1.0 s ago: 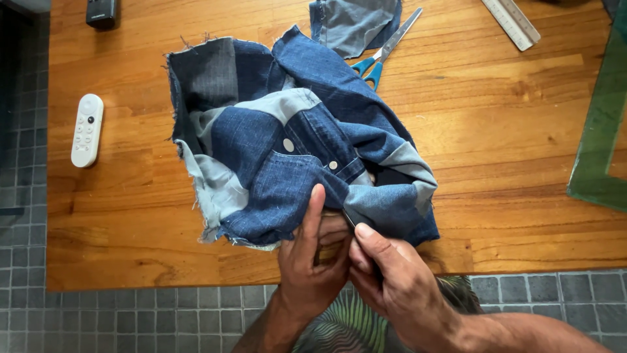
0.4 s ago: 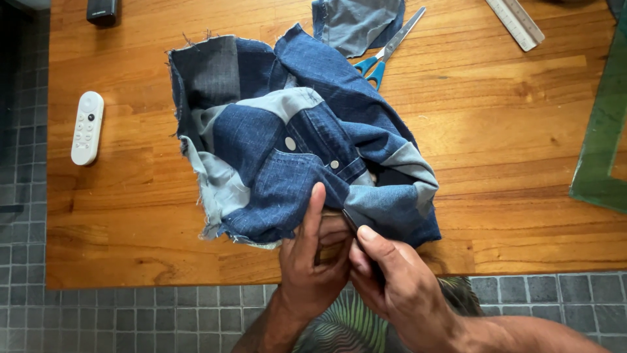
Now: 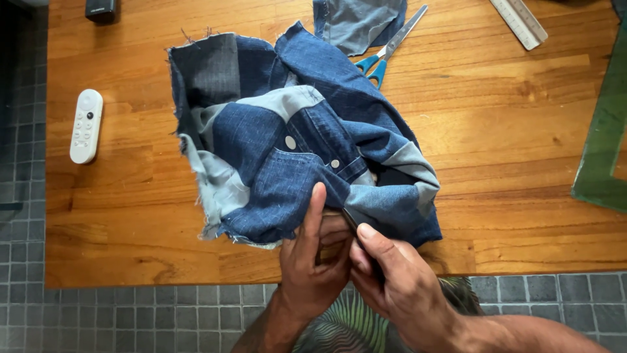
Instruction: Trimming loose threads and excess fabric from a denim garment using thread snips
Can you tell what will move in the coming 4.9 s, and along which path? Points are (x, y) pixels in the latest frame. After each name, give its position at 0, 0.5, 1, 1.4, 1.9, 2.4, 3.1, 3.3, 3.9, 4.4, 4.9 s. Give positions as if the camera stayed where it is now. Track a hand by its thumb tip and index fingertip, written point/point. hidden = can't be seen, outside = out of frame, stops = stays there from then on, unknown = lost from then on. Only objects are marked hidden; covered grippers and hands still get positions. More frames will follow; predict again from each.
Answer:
purple thread snips: (360, 232) (358, 234) (361, 230) (389, 238) (389, 231) (375, 252) (359, 206) (363, 201) (362, 202) (362, 198) (360, 196)
left hand: (357, 239)/(313, 196) (357, 238)/(310, 194) (356, 239)/(312, 195) (362, 244)/(306, 191) (344, 226)/(294, 183) (344, 238)/(290, 190) (343, 212)/(293, 167) (345, 215)/(291, 170) (344, 214)/(288, 169) (347, 215)/(280, 169) (350, 216)/(281, 168)
right hand: (365, 226)/(364, 271) (362, 228)/(366, 274) (366, 220)/(366, 268) (374, 242)/(377, 243) (371, 241)/(373, 215) (365, 271)/(369, 248) (358, 222)/(359, 196) (354, 216)/(358, 195) (353, 214)/(358, 195) stops

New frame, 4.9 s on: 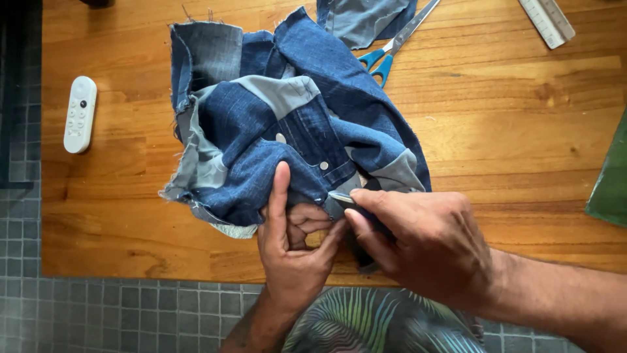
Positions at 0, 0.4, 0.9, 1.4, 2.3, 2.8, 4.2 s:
patchwork denim garment: (295, 134) (295, 135) (296, 134) (295, 134) (313, 102) (315, 99) (314, 105)
purple thread snips: (359, 205) (359, 207) (360, 207) (362, 205) (385, 147) (372, 148) (374, 144)
left hand: (349, 223)/(278, 170) (350, 226)/(275, 170) (351, 228)/(279, 172) (353, 228)/(278, 169) (340, 137)/(288, 54) (336, 158)/(299, 71) (336, 160)/(301, 69)
right hand: (352, 220)/(355, 201) (352, 223)/(360, 200) (352, 221)/(357, 202) (355, 218)/(359, 198) (364, 157)/(377, 139) (355, 155)/(350, 146) (359, 152)/(351, 147)

